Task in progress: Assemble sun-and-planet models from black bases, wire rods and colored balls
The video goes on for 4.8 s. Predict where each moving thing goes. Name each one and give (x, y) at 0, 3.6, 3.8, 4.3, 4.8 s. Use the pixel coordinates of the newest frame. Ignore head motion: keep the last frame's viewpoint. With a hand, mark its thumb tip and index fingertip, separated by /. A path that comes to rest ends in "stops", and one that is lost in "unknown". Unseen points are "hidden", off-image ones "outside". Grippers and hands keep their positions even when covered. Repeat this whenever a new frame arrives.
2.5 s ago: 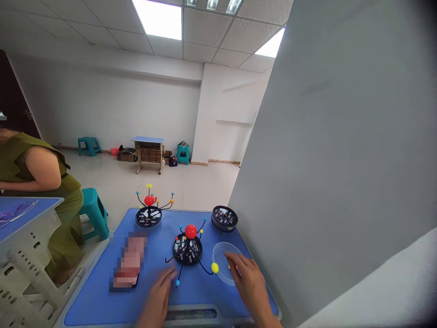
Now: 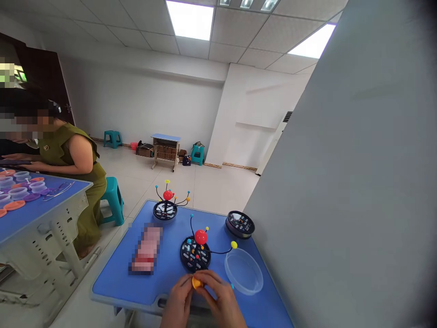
sun-and-planet model with red sun: (195, 252) (212, 256) (211, 255) (211, 253) (202, 226)
small blue planet ball: (232, 286) (256, 252) (254, 247) (253, 247) hidden
orange ringed planet ball: (197, 283) (199, 270) (198, 277) (196, 271) (188, 235)
left hand: (194, 284)/(204, 276) (200, 267)/(203, 265) (199, 268)/(203, 267) (200, 267)/(202, 263) (195, 233)/(196, 221)
right hand: (197, 284)/(191, 280) (222, 274)/(222, 258) (222, 279)/(217, 260) (222, 282)/(218, 257) (228, 273)/(225, 255)

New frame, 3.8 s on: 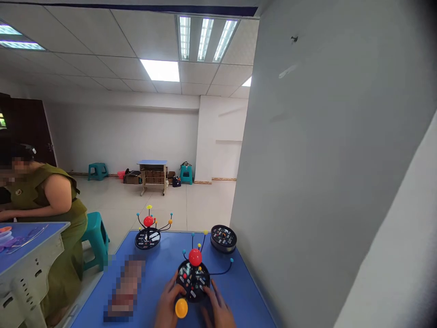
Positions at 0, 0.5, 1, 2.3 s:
sun-and-planet model with red sun: (193, 278) (193, 275) (184, 248) (183, 237)
small blue planet ball: (231, 260) (230, 260) hidden (211, 232)
orange ringed planet ball: (181, 308) (179, 301) (171, 261) (176, 246)
round black model base: (223, 237) (223, 237) (223, 237) (206, 287)
left hand: (181, 297)/(185, 294) (183, 295)/(184, 290) (177, 257)/(178, 244) (176, 284)/(174, 259)
right hand: (208, 305)/(201, 284) (208, 309)/(201, 280) (212, 296)/(208, 276) (216, 306)/(215, 300)

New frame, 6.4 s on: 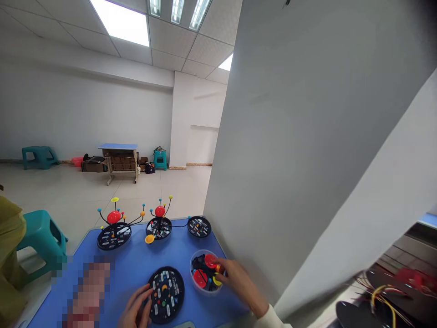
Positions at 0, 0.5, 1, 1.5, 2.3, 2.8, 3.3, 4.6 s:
short black center post: (214, 265) (173, 273) (163, 280) hidden hidden hidden hidden hidden
curved black wire rod: hidden hidden hidden hidden hidden hidden (213, 262) (217, 306)
black plastic connector arm: hidden hidden hidden hidden hidden hidden (205, 280) (180, 312)
right hand: (221, 272)/(212, 266) (169, 279)/(170, 282) (165, 277)/(163, 281) (166, 276)/(161, 279) (196, 258)/(189, 260) (194, 258)/(195, 266) (207, 265)/(206, 266) (218, 308)/(210, 304)

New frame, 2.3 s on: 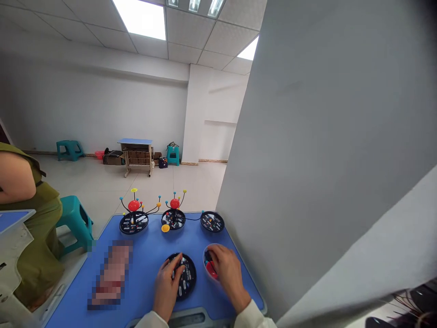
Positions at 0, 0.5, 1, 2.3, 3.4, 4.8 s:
curved black wire rod: hidden hidden (230, 258) (235, 300) (237, 315) (236, 314)
black plastic connector arm: hidden hidden (222, 274) (196, 299) (194, 323) (198, 323)
left hand: (181, 263)/(182, 254) (170, 285)/(173, 272) (201, 285)/(201, 271) (193, 307)/(195, 300) (193, 317)/(192, 322) (198, 320)/(199, 324)
right hand: (209, 251)/(203, 252) (208, 252)/(208, 259) (223, 259)/(222, 260) (234, 300)/(225, 296) (224, 311)/(223, 310) (219, 312)/(216, 317)

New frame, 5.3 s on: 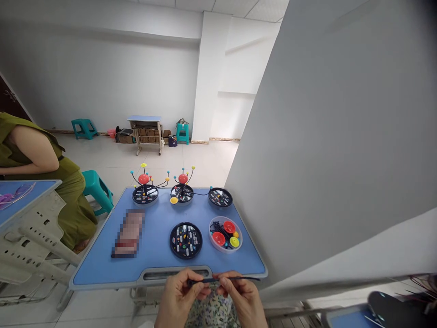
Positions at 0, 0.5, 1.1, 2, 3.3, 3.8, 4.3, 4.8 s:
curved black wire rod: (236, 278) (232, 275) (217, 224) (199, 216) (203, 216) stops
black plastic connector arm: (202, 281) (199, 279) (190, 232) stops
black plastic connector arm: hidden hidden hidden hidden (205, 260) (200, 265) stops
left hand: (203, 278)/(204, 282) (203, 277)/(203, 281) (186, 234)/(189, 231) (186, 237)/(186, 240) (197, 253)/(201, 253) (191, 252)/(194, 257) (198, 256)/(194, 251) (205, 263)/(198, 257)
right hand: (220, 273)/(218, 279) (215, 271)/(211, 274) (206, 223)/(205, 225) (200, 242)/(190, 231) (231, 227)/(226, 230) (226, 221)/(223, 226) (232, 225)/(226, 226) (237, 227)/(238, 238)

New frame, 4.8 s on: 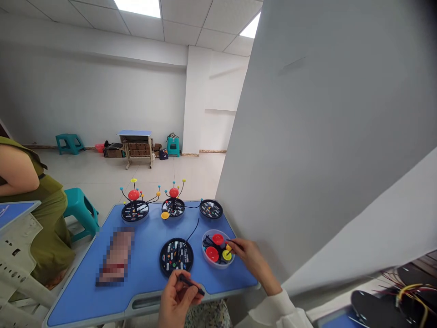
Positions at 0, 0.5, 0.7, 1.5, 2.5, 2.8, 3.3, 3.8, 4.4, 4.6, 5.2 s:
black plastic connector arm: (192, 285) (183, 287) (182, 288) (184, 286) (186, 295) (185, 277) (176, 257) (178, 246) (178, 249) (178, 250) (180, 247)
curved black wire rod: (230, 241) (226, 283) (224, 283) (218, 281) (218, 288) (207, 269) (190, 244) (178, 226) (180, 228) (180, 227) (185, 227)
left hand: (196, 279)/(189, 274) (186, 281)/(176, 285) (187, 282)/(178, 288) (187, 283)/(183, 283) (191, 290)/(189, 295) (186, 278)/(185, 270) (173, 256)/(175, 254) (179, 243)/(180, 242) (178, 251)/(176, 256) (178, 253)/(177, 257) (175, 254)/(174, 246)
right hand: (227, 238)/(228, 250) (216, 283)/(214, 276) (216, 280)/(214, 274) (211, 285)/(209, 280) (203, 284)/(200, 292) (201, 268)/(201, 274) (196, 240)/(192, 239) (190, 267)/(179, 267) (182, 277)/(175, 278) (186, 273)/(178, 272) (209, 240)/(207, 243)

